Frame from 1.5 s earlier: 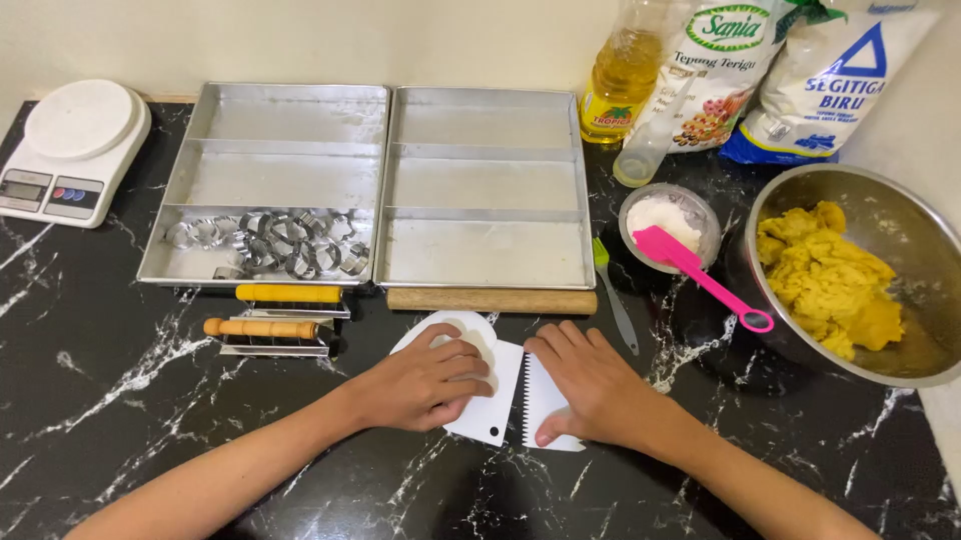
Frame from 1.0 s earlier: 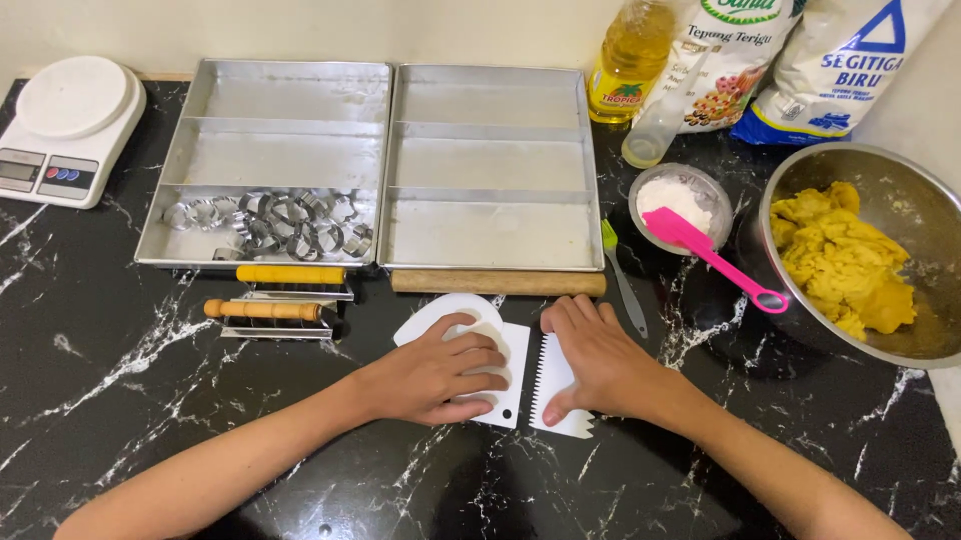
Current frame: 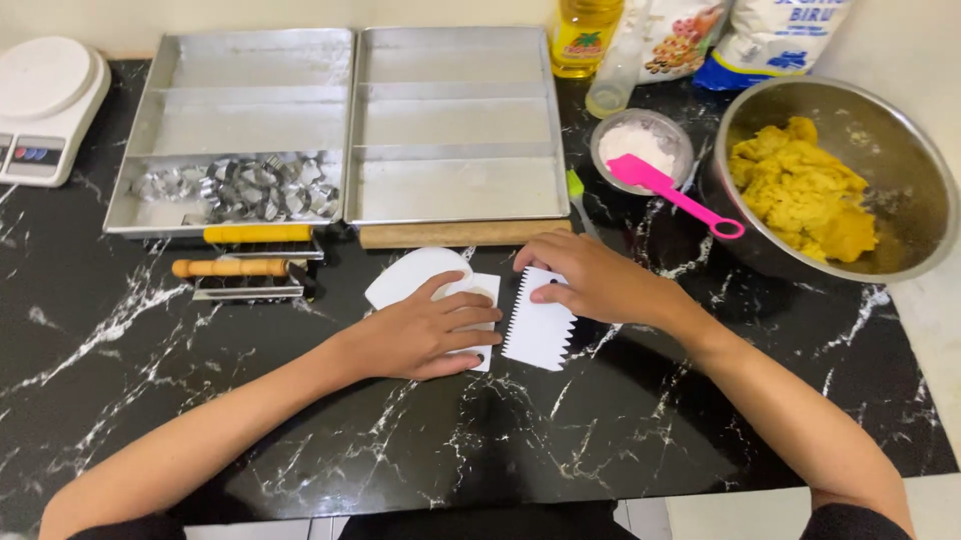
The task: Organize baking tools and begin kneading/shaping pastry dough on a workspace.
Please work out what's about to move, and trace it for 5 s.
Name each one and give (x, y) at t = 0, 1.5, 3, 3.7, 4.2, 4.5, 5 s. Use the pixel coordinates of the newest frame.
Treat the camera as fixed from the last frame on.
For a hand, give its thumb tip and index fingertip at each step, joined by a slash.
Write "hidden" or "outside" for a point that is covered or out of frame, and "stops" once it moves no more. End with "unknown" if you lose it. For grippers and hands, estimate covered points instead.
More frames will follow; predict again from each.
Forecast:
white serrated scraper: (539, 321) (661, 308) (655, 287) stops
white straight-edged scraper: (473, 321) (473, 321) (516, 312) (522, 316) (523, 314) (530, 315) (644, 313)
left hand: (476, 365)/(497, 339) (590, 359)/(612, 313) (524, 344)/(511, 279) (520, 359)/(516, 291) (525, 368)/(510, 263) (530, 364)/(511, 260) (562, 312)/(575, 287)
right hand: (536, 302)/(524, 269) (643, 251)/(630, 242) (544, 359)/(527, 254) (549, 362)/(519, 256) (540, 350)/(530, 258) (533, 298)/(539, 255) (625, 292)/(619, 277)

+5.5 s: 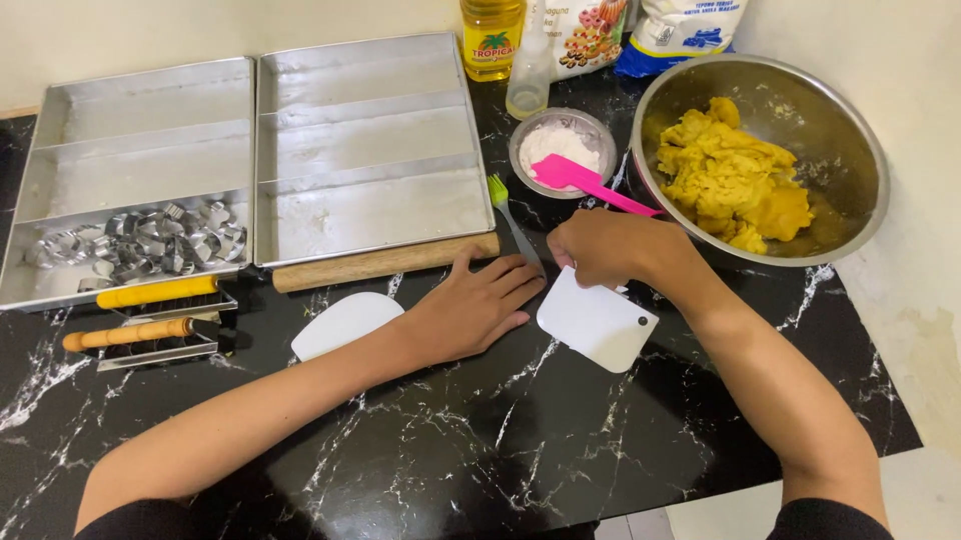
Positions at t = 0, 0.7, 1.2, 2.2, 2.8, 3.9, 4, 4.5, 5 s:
white straight-edged scraper: (596, 321) (596, 320) (575, 303) (559, 285) stops
white rounded scraper: (345, 326) (345, 326) (345, 326) (345, 326) (387, 340) (432, 358) (433, 358) (445, 346) (450, 341)
left hand: (528, 320)/(539, 281) (537, 362)/(555, 319) (524, 352)/(537, 305) (502, 341)/(515, 294) (346, 386)/(362, 336) (409, 376)/(414, 303) (409, 387)/(421, 318) (423, 395)/(407, 323) (431, 399)/(402, 337)
right hand: (594, 276)/(577, 270) (604, 287)/(597, 282) (572, 292)/(590, 287) (539, 221)/(544, 206) (440, 350)/(419, 333) (446, 361)/(459, 331) (447, 362)/(468, 324) (460, 338)/(472, 310) (461, 367)/(453, 298)

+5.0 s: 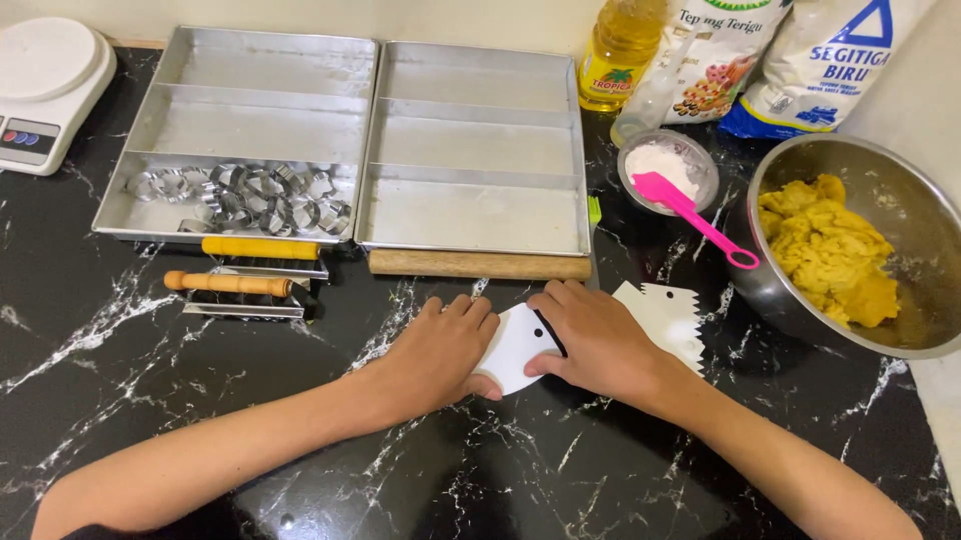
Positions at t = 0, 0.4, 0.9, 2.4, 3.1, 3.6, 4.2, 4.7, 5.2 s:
white rounded scraper: (515, 348) (515, 349) (515, 348) (523, 352) (643, 367) (664, 363) stops
wooden rolling pin: (480, 266) (480, 266) (480, 266) (480, 266) (480, 266) (478, 268) (480, 289) (483, 310) (491, 314)
left hand: (495, 401)/(476, 334) (497, 403)/(480, 337) (496, 400)/(489, 331) (501, 404)/(505, 311) (502, 343)/(500, 287) (484, 316)/(485, 263) (469, 316)/(480, 269) (461, 334)/(458, 294) (459, 324)/(469, 295)
right hand: (530, 376)/(534, 308) (535, 387)/(527, 302) (534, 383)/(525, 300) (527, 365)/(534, 313) (634, 316)/(621, 312) (638, 300)/(631, 286) (570, 324)/(556, 284) (558, 343)/(551, 301) (549, 349)/(539, 312)

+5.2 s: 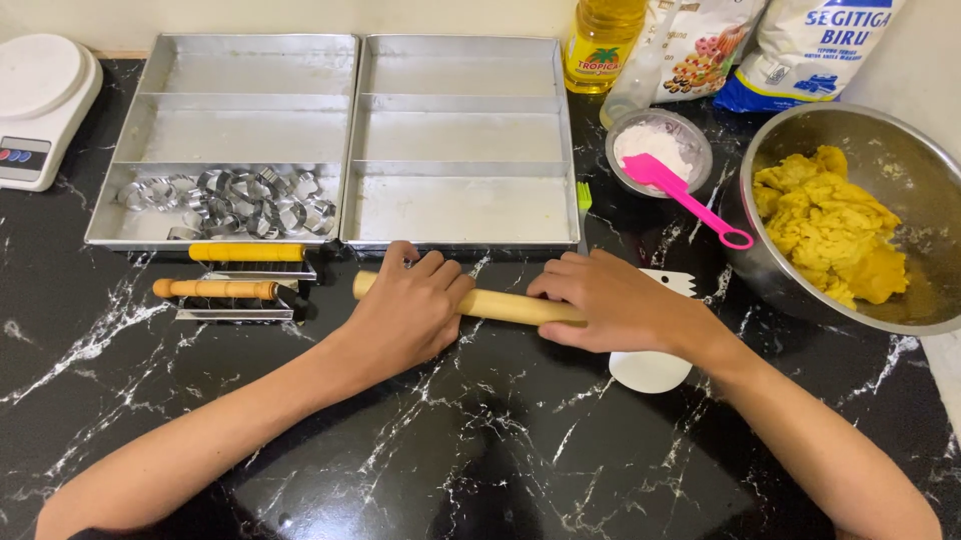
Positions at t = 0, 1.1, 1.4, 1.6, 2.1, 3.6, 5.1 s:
wooden rolling pin: (485, 305) (515, 245) (587, 162) (603, 159) (611, 170) (586, 169) (586, 167)
green and grey pastry brush: (583, 222) (583, 222) (583, 222) (583, 222) (583, 222) (583, 222) (639, 245)
left hand: (453, 316)/(461, 287) (470, 276)/(477, 227) (470, 282)/(474, 237) (471, 286)/(473, 245) (479, 304)/(480, 269) (599, 262)/(597, 210) (597, 263)/(600, 217)
right hand: (545, 336)/(534, 299) (560, 262)/(548, 270) (623, 185)/(606, 202) (631, 172)/(606, 189) (629, 175)/(611, 190) (606, 248)/(593, 195) (610, 270)/(608, 216)

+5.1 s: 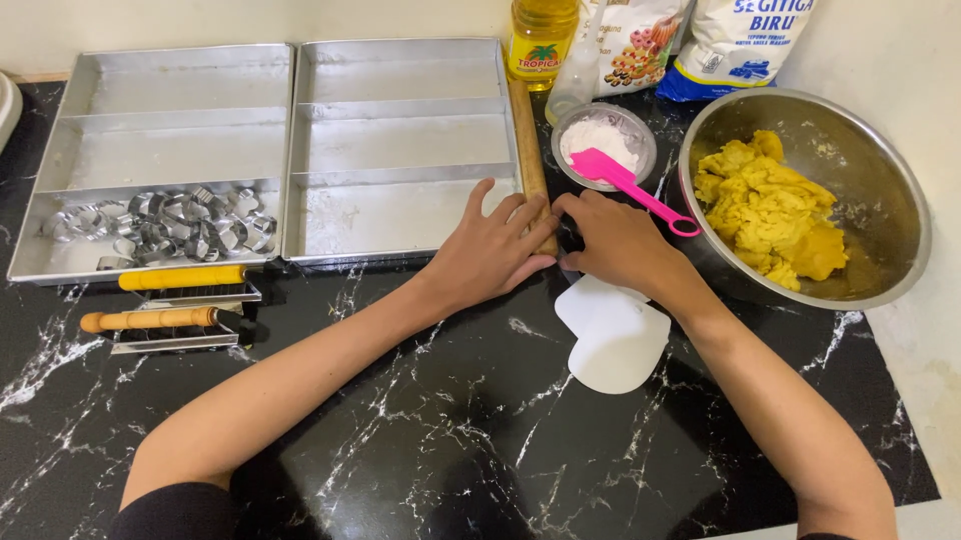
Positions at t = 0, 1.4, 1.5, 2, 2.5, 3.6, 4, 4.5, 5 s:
green and grey pastry brush: (565, 245) (566, 225) (566, 226) (568, 226) (586, 207) stops
large steel mixing bowl: (805, 199) (805, 199) (805, 199) (805, 199) (805, 199) (805, 199) (807, 196) (809, 196) (778, 221)
pink silicone spatula: (631, 189) (631, 189) (631, 189) (631, 189) (631, 189) (631, 189) (631, 189) (638, 192) (607, 177)
left hand: (551, 262)/(550, 217) (550, 267)/(547, 222) (550, 266)/(547, 224) (549, 269)/(542, 226) (545, 269)/(540, 226) (585, 231)/(590, 201) (638, 231)/(647, 193) (640, 221)/(662, 192) (670, 190)/(695, 171)
right hand: (566, 268)/(560, 216) (575, 245)/(584, 249) (574, 241)/(586, 250) (569, 230)/(586, 251) (567, 240)/(576, 237) (711, 221)/(733, 204) (702, 255)/(731, 248) (705, 244)/(731, 251) (669, 254)/(695, 269)

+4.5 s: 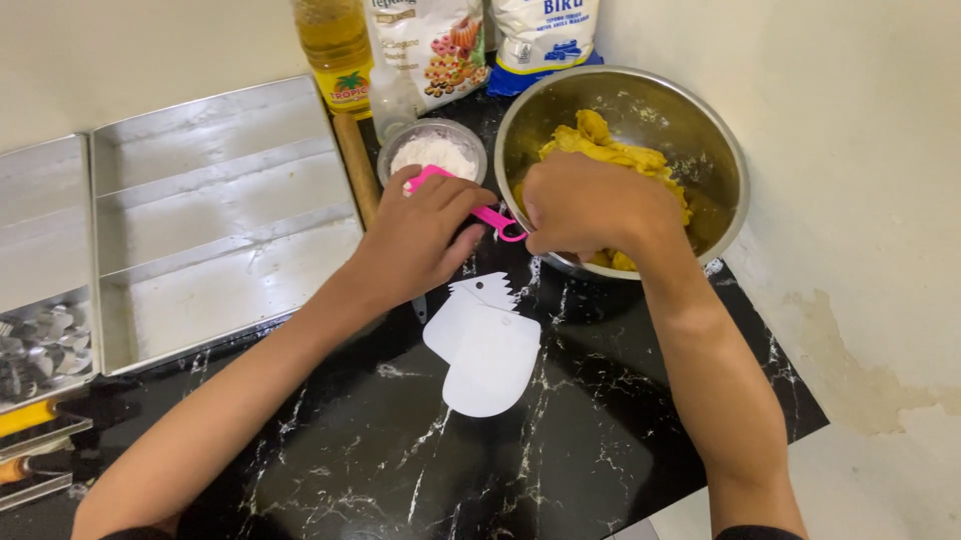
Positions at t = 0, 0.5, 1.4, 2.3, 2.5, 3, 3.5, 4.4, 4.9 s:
large steel mixing bowl: (620, 174) (592, 209) (580, 198) stops
yellow pastry dough: (608, 172) (608, 172) (569, 223) (555, 223) (553, 223) (554, 214) (557, 218) (567, 204) (558, 189)
pink silicone spatula: (467, 204) (430, 198) stops
left hand: (477, 234)/(489, 200) (487, 200)/(504, 176) (546, 268)/(560, 182) (568, 179)/(554, 138) (566, 177)/(553, 136) (559, 171)/(550, 132) (566, 187)/(565, 163) (541, 219)/(548, 171) (558, 189)/(541, 162)
right hand: (541, 243)/(568, 244) (505, 265)/(533, 275) (568, 274)/(584, 193) (566, 258)/(568, 195) (563, 258)/(565, 190) (561, 249)/(561, 194) (551, 251)/(553, 186) (582, 216)/(571, 168) (556, 208)/(565, 145)

